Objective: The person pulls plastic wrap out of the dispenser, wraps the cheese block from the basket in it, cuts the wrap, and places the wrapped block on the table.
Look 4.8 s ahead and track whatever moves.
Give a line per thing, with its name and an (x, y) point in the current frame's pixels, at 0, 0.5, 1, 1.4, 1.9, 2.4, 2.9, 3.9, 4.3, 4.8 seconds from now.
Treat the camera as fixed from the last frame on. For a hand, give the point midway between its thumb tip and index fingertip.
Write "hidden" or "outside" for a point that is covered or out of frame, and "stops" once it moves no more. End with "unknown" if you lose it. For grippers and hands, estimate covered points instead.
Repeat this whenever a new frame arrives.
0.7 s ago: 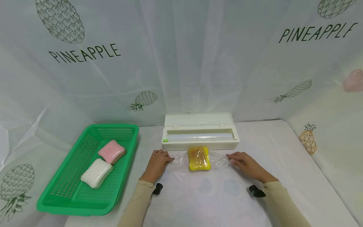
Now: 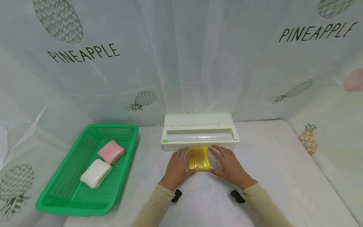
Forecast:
yellow cheese block: (199, 158) (200, 160) (198, 172) stops
clear plastic wrap sheet: (200, 160) (200, 160) (197, 171) (198, 178) (195, 178) (195, 171) (195, 168) stops
left hand: (195, 162) (199, 164) (196, 173) (195, 172) (191, 185) (195, 190) (193, 178) (191, 171) (192, 177) (192, 181)
right hand: (212, 162) (204, 164) (203, 179) (210, 181) (204, 185) (204, 182) (204, 181) (196, 177) stops

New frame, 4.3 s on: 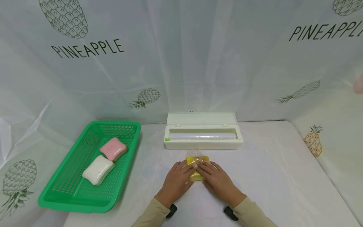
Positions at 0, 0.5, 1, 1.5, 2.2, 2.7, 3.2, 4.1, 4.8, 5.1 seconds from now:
yellow cheese block: (198, 169) (198, 171) (199, 174) stops
clear plastic wrap sheet: (197, 166) (197, 167) (198, 169) (198, 171) (198, 169) (199, 173) (200, 175) stops
left hand: (195, 177) (195, 180) (196, 183) (193, 169) (191, 157) (195, 161) (196, 174) (197, 178) (197, 180) (198, 181)
right hand: (201, 177) (201, 178) (202, 182) (205, 166) (203, 157) (203, 163) (206, 175) (202, 177) stops

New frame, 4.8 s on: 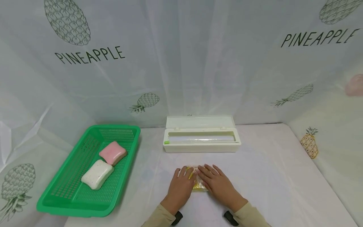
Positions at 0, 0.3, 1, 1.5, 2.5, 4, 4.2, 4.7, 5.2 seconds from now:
yellow cheese block: (198, 178) (197, 178) (199, 179) (200, 181) (202, 179) (257, 172) (261, 170) (265, 167) (268, 169)
clear plastic wrap sheet: (198, 178) (197, 178) (199, 179) (200, 181) (202, 179) (257, 172) (261, 170) (265, 167) (268, 169)
left hand: (197, 182) (197, 183) (197, 187) (191, 177) (198, 182) (252, 177) (256, 174) (261, 171) (251, 174)
right hand: (202, 180) (201, 180) (209, 176) (210, 173) (210, 183) (268, 177) (273, 175) (277, 172) (278, 171)

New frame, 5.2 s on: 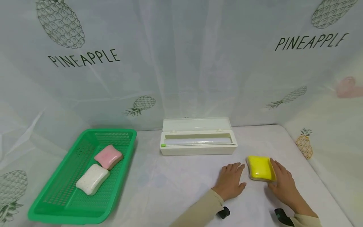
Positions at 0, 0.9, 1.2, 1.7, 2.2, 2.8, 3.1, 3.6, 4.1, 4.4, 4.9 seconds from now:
left hand: (248, 176) (174, 154) (171, 154) (172, 148) (173, 147) (172, 144) (172, 143) (170, 141) (168, 139) (167, 138) (165, 136)
right hand: (274, 172) (233, 164) (228, 157) (225, 147) (224, 147) (226, 141) (227, 142) (227, 142) (229, 140) (231, 138) (233, 135)

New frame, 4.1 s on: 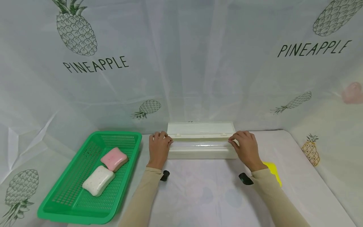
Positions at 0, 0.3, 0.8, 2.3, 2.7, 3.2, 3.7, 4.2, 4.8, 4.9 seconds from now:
clear plastic wrap sheet: (201, 144) (201, 143) (201, 142) (203, 136) (203, 135) (203, 132) (203, 129) (203, 126) (203, 122) (203, 122)
left hand: (172, 142) (171, 140) (170, 139) (164, 127) (163, 124) (161, 119) (160, 114) (158, 106) (156, 99) (155, 98)
right hand: (232, 143) (234, 141) (236, 139) (244, 127) (247, 123) (251, 116) (254, 109) (255, 100) (257, 91) (258, 90)

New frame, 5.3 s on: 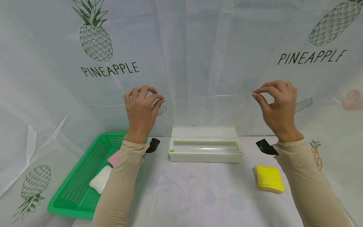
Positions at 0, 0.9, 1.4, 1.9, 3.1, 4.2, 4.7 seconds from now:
clear plastic wrap sheet: (207, 122) (207, 171) (207, 191) stops
left hand: (163, 98) (168, 192) outside outside (146, 190) (112, 173) (108, 175)
right hand: (258, 91) (249, 192) outside unknown

